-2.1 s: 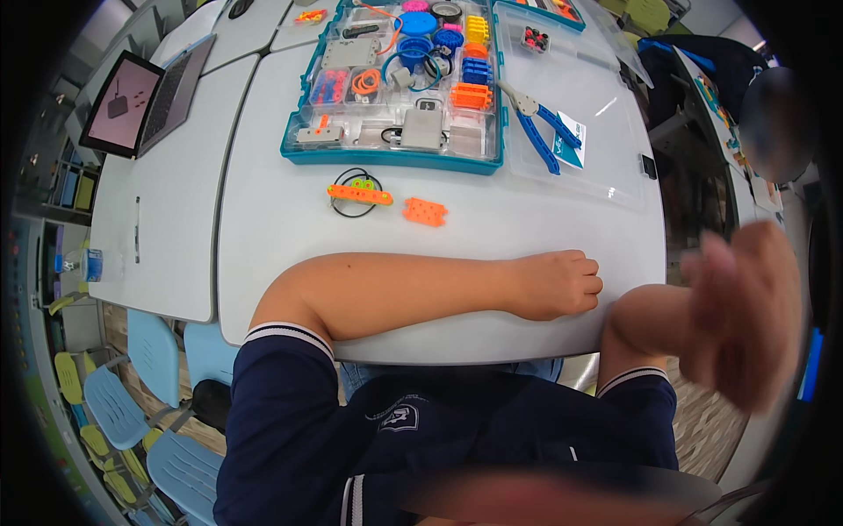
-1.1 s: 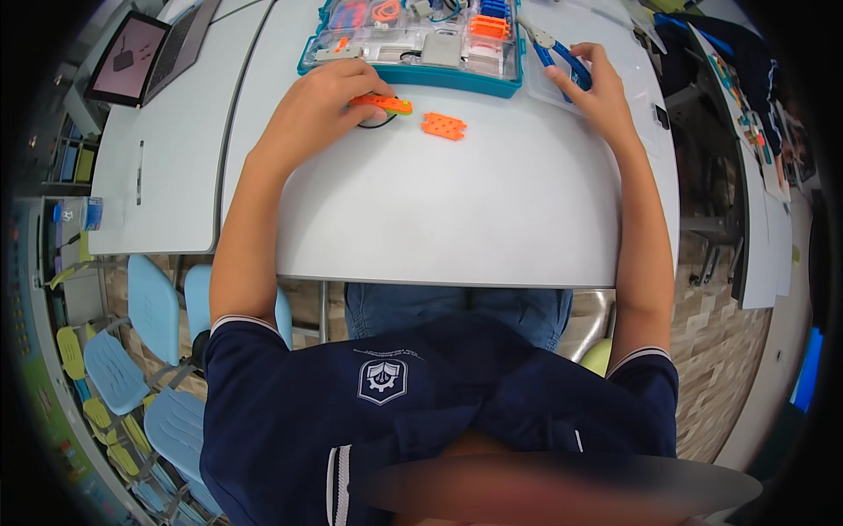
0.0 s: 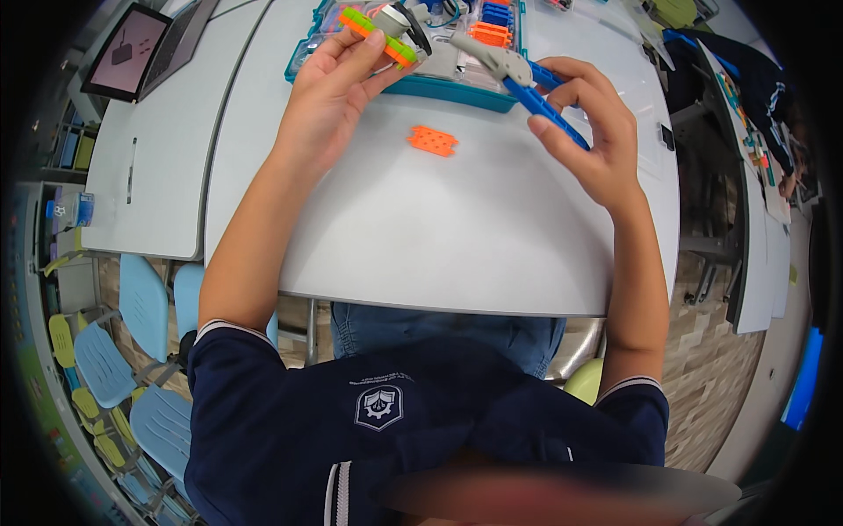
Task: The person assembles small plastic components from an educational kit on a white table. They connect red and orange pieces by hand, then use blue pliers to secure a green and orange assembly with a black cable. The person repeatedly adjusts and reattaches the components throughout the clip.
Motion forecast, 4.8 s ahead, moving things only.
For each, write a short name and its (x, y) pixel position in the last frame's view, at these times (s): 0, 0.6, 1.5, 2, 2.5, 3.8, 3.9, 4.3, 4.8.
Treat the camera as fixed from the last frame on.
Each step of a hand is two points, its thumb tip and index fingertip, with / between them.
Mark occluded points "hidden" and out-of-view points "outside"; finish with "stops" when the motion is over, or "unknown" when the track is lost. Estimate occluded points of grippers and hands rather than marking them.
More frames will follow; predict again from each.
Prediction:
green and orange beam assembly with sensor and black cable: (383, 33) (365, 30) (401, 35) (387, 37) (411, 55) (401, 46) (399, 43) (350, 44) (410, 94)
blue-handled gray pliers: (522, 82) (482, 99) (483, 84) (500, 77) (502, 81) (494, 78) (486, 87) (489, 98) (524, 105)
left hand: (374, 33)/(383, 27) (349, 29)/(357, 18) (393, 45)/(405, 30) (392, 42)/(416, 34) (415, 75)/(423, 69) (406, 53)/(414, 66) (400, 48)/(417, 61) (380, 44)/(392, 48) (443, 112)/(432, 79)
right hand: (531, 125)/(553, 114) (495, 149)/(512, 130) (495, 138)/(504, 122) (510, 130)/(521, 116) (513, 133)/(525, 114) (504, 133)/(526, 100) (497, 139)/(520, 105) (506, 149)/(524, 129) (551, 145)/(560, 113)

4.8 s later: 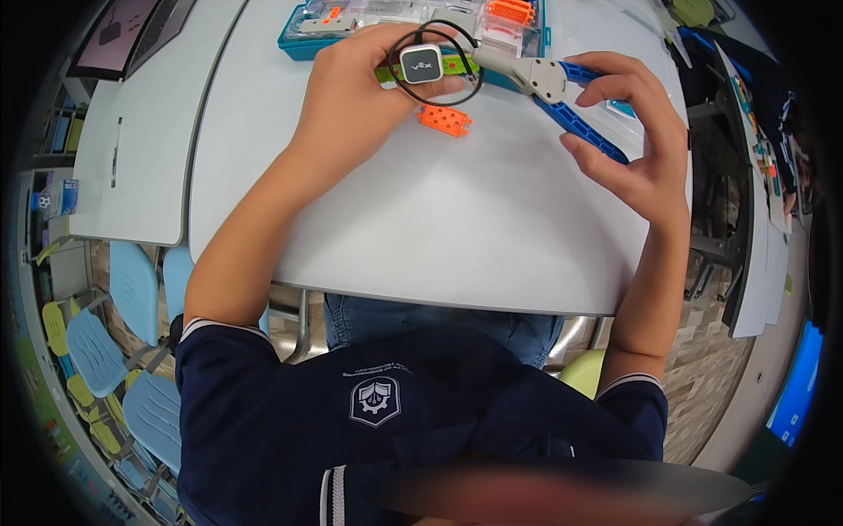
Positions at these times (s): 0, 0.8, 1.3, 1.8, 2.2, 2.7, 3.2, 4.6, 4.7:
green and orange beam assembly with sensor and black cable: (421, 66) (440, 56) (444, 74) (457, 91) (454, 103) (424, 30) (410, 6) (484, 141) (484, 141)
blue-handled gray pliers: (556, 88) (564, 92) (590, 60) (589, 78) (666, 75) (678, 84) (573, 80) (517, 108) (516, 108)
left hand: (457, 88)/(446, 50) (447, 80)/(443, 33) (441, 96)/(447, 50) (465, 116)/(463, 75) (462, 128)/(473, 90) (436, 44)/(431, 17) (409, 15)/outside (483, 162)/(480, 123) (484, 163)/(480, 125)
right hand: (575, 134)/(589, 101) (590, 145)/(602, 119) (575, 102)/(566, 92) (520, 110)/(539, 101) (622, 67)/(622, 73) (651, 64)/(642, 66) (541, 118)/(545, 113) (488, 147)/(495, 136) (487, 146)/(494, 138)

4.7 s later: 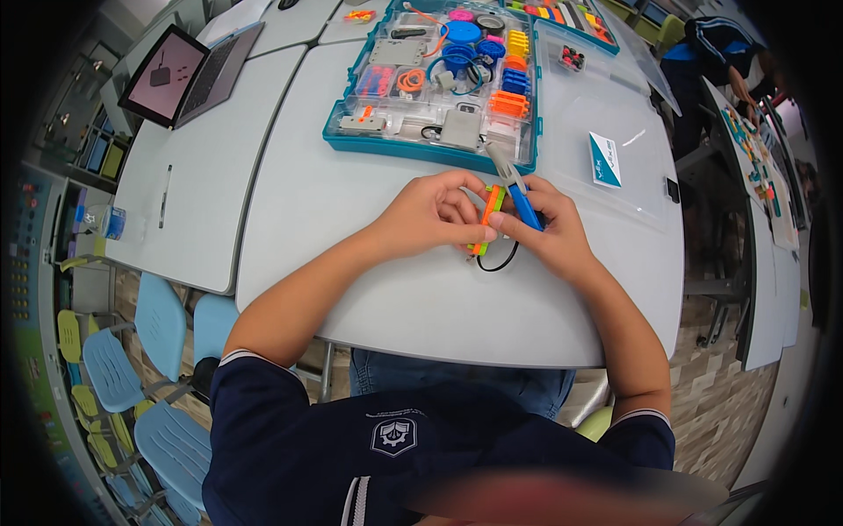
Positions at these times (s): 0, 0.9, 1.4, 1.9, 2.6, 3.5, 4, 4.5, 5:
left hand: (488, 237)/(486, 204) (487, 229)/(486, 199) (489, 229)/(487, 200) (489, 229)/(487, 200) (488, 230)/(487, 200) (485, 219)/(485, 186) (486, 205)/(483, 189) (485, 208)/(485, 199) (486, 210)/(489, 199)

